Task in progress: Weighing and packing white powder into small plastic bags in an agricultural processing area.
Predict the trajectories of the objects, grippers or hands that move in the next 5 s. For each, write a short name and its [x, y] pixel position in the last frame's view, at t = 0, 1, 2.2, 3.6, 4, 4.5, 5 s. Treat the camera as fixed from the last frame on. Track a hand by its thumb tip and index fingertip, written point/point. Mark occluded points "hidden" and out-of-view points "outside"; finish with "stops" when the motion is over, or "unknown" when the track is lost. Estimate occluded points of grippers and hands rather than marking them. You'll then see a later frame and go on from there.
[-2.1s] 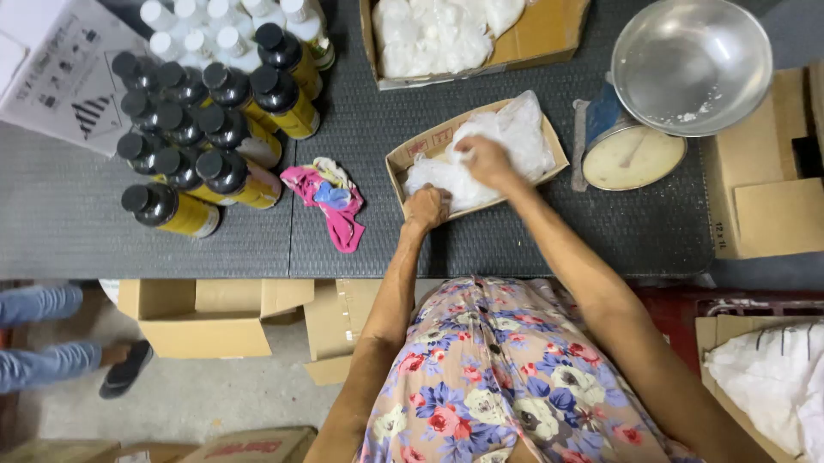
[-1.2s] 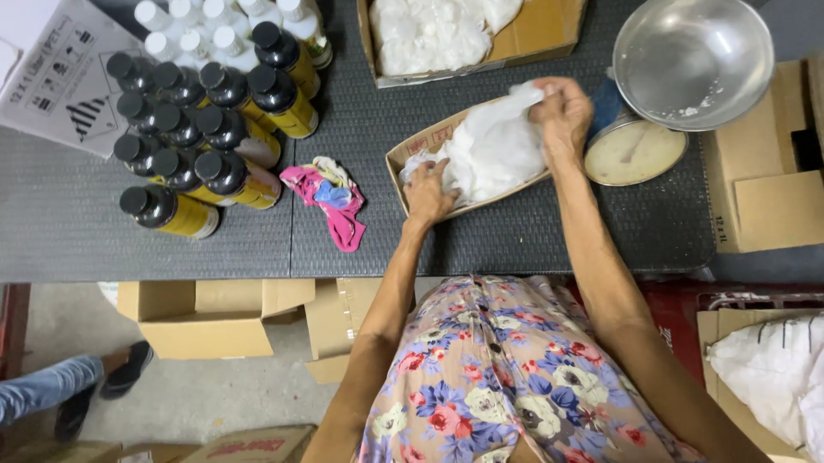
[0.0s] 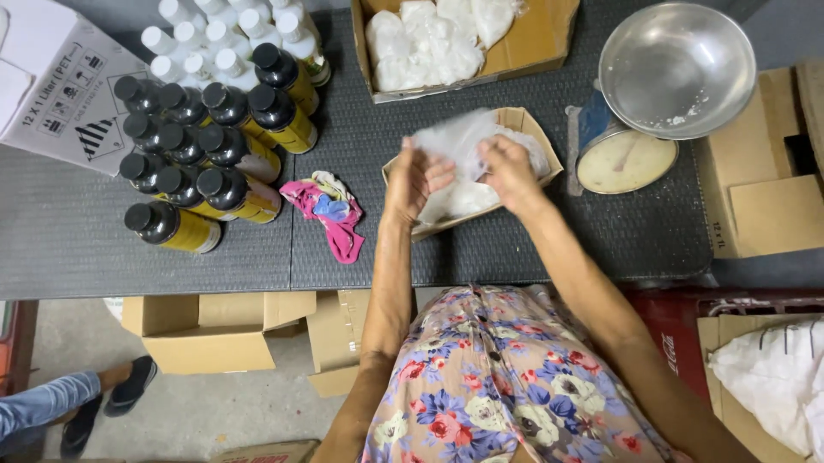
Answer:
small clear plastic bag: [456, 144] [480, 167] [589, 200] [801, 305] outside outside outside
left hand: [412, 142]/[432, 143] [486, 164]/[482, 155] [580, 206]/[585, 193] [788, 250]/[792, 253] [821, 249]/outside outside outside
right hand: [481, 146]/[478, 146] [490, 153]/[485, 152] [645, 185]/[628, 174] outside outside outside outside

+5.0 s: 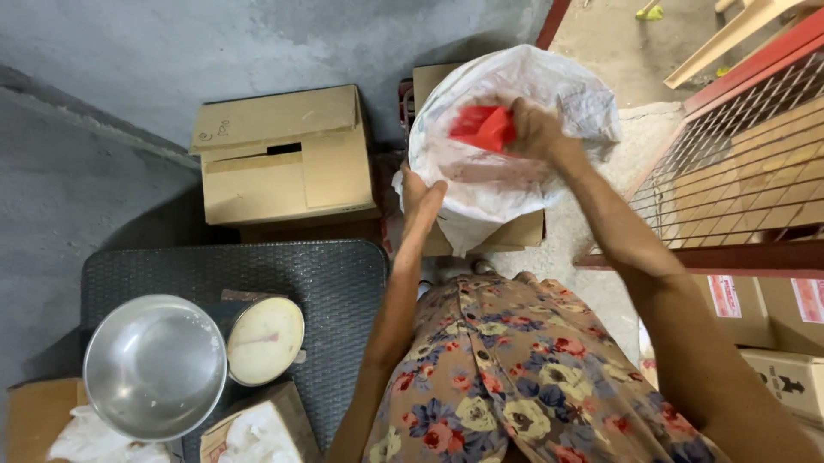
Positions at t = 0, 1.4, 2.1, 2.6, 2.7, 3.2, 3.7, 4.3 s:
small clear plastic bag: [400, 185] [393, 200] [398, 196] [388, 188] [383, 180] [388, 174] [391, 179] [385, 173]
red plastic scoop: [487, 127] [477, 166] [466, 174] [473, 149] [483, 139] [463, 168] [463, 168] [470, 146]
left hand: [439, 180]/[412, 152] [433, 197]/[417, 162] [441, 195]/[427, 160] [432, 185]/[412, 161] [429, 171]/[398, 154] [422, 177]/[415, 165] [435, 174]/[429, 151] [418, 171]/[410, 153]
right hand: [506, 143]/[518, 109] [492, 173]/[501, 159] [477, 178]/[484, 158] [488, 167]/[500, 152] [492, 152]/[503, 136] [474, 174]/[474, 156] [469, 176]/[480, 161] [487, 162]/[503, 156]

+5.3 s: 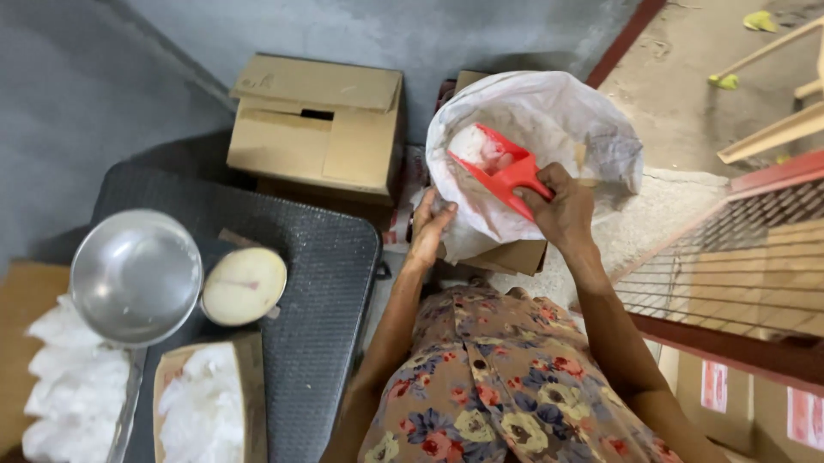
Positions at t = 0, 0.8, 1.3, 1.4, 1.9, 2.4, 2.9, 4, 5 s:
small clear plastic bag: [435, 212] [432, 193] [420, 208] [398, 219] [355, 212] [318, 219] [194, 263] [132, 301] [154, 294]
red plastic scoop: [498, 167] [502, 216] [508, 212] [498, 221] [417, 249] [369, 247] [242, 274] [73, 312] [71, 319]
left hand: [452, 205]/[449, 190] [454, 184]/[451, 179] [426, 193]/[410, 175] [406, 203]/[380, 181] [329, 204]/[341, 199] [342, 254]/[349, 243] [219, 326]/[176, 313] [94, 345]/[88, 331] [97, 325]/[97, 312]
right hand: [518, 194]/[538, 189] [516, 230]/[526, 233] [517, 232]/[534, 237] [512, 238]/[528, 244] [445, 261]/[456, 259] [378, 251]/[386, 244] [258, 275]/[270, 265] [52, 296]/[61, 291] [78, 313]/[38, 305]

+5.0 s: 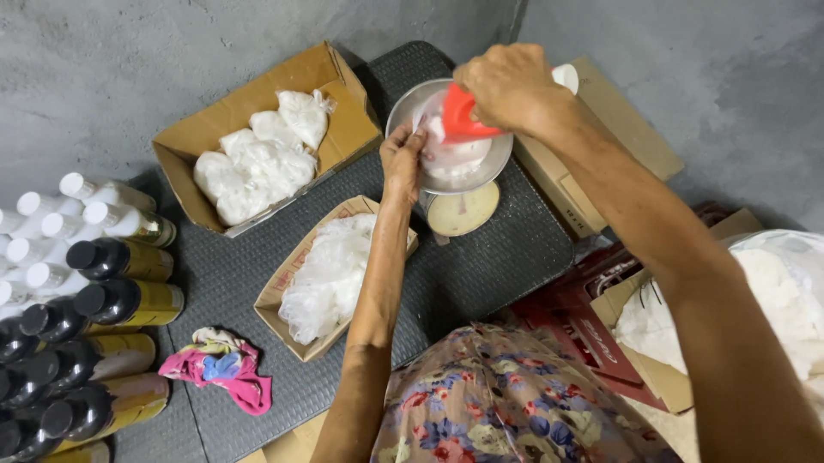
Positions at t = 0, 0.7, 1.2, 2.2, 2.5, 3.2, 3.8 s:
small clear plastic bag: [448, 144] [453, 135] [461, 125] [464, 94] stops
red plastic scoop: [466, 113] [486, 110] [525, 113] outside outside [816, 272] outside
left hand: [422, 131]/[426, 123] [430, 126]/[435, 112] [435, 129]/[429, 107] [735, 231]/[746, 208] [744, 213]/[740, 187] [750, 222]/[756, 190] [733, 230]/[726, 196]
right hand: [476, 113]/[464, 84] [504, 111]/[496, 86] [553, 138]/[561, 109] outside outside [821, 273]/[817, 273] outside

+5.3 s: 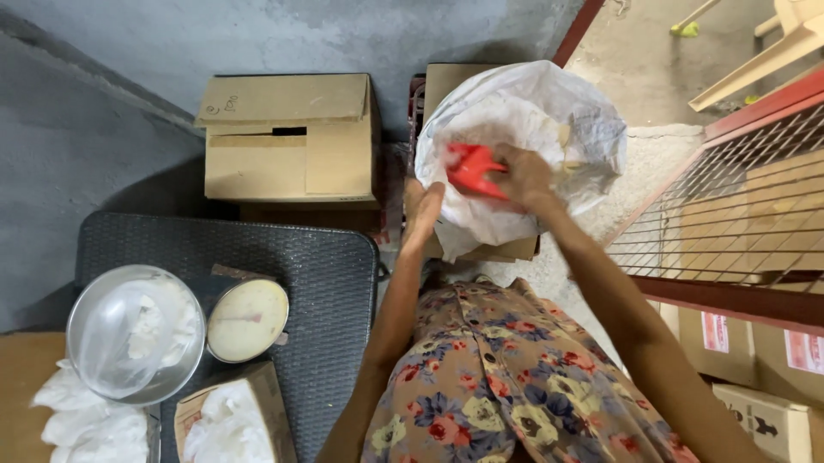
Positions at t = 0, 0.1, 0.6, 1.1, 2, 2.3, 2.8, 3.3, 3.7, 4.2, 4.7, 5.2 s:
small clear plastic bag: [138, 331] [138, 331] [138, 331] [138, 331] [138, 331] [138, 331] [138, 331] [101, 352] [99, 358] [102, 358] [98, 354] [71, 366]
red plastic scoop: [475, 170] [466, 169] [481, 150] [467, 162] [505, 136] [373, 172] [144, 298] [64, 369] [25, 390] [38, 405] [24, 370] [21, 374]
left hand: [439, 186]/[429, 181] [439, 184]/[428, 171] [422, 168]/[401, 155] [422, 159]/[403, 150] [423, 197]/[418, 161] [321, 239]/[292, 218] [44, 388]/outside [40, 369]/[60, 355] [34, 373]/[49, 358] [40, 376]/[51, 361] [47, 377]/[58, 362] [50, 389]/[39, 381]
right hand: [485, 179]/[493, 168] [474, 174]/[485, 161] [505, 167]/[517, 161] [488, 177]/[502, 169] [536, 163]/[551, 162] [420, 189]/[434, 184] [178, 290]/[179, 266] [85, 357]/[70, 333] [39, 378]/outside [56, 393]/[30, 386] [35, 347]/outside [37, 358]/[2, 348]

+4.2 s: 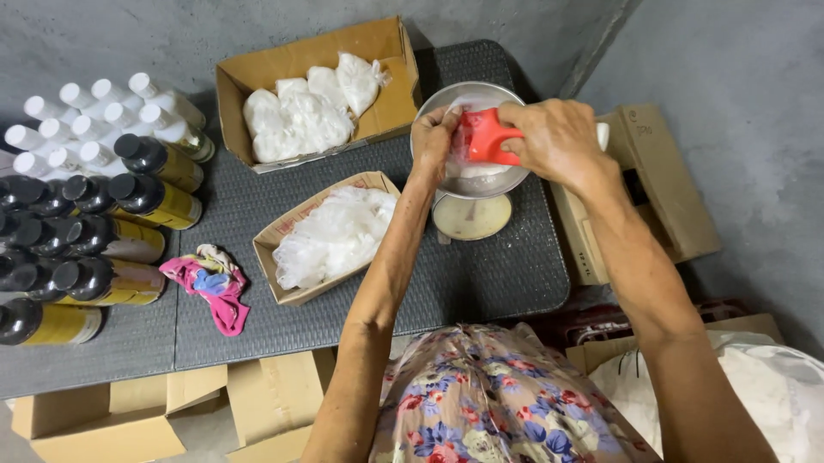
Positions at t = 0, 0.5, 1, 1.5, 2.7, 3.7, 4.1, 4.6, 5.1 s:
small clear plastic bag: [474, 144] [475, 139] [474, 128] [497, 129] [486, 130] [481, 119] [487, 103] stops
red plastic scoop: [487, 136] [516, 116] [514, 116] [518, 124] [516, 120] [520, 108] [568, 111] outside [784, 390]
left hand: [457, 107]/[466, 109] [454, 112]/[462, 112] [464, 125]/[451, 108] [496, 126]/[504, 126] [478, 126]/[469, 120] [466, 116]/[463, 90] [461, 94]/[438, 53] [616, 164]/[620, 142] [710, 305]/[715, 282]
right hand: [501, 147]/[505, 126] [544, 119]/[543, 90] [536, 125]/[542, 97] [532, 130]/[533, 114] [535, 125]/[528, 97] [541, 119]/[537, 93] [600, 146]/[625, 132] outside [797, 399]/[820, 412]

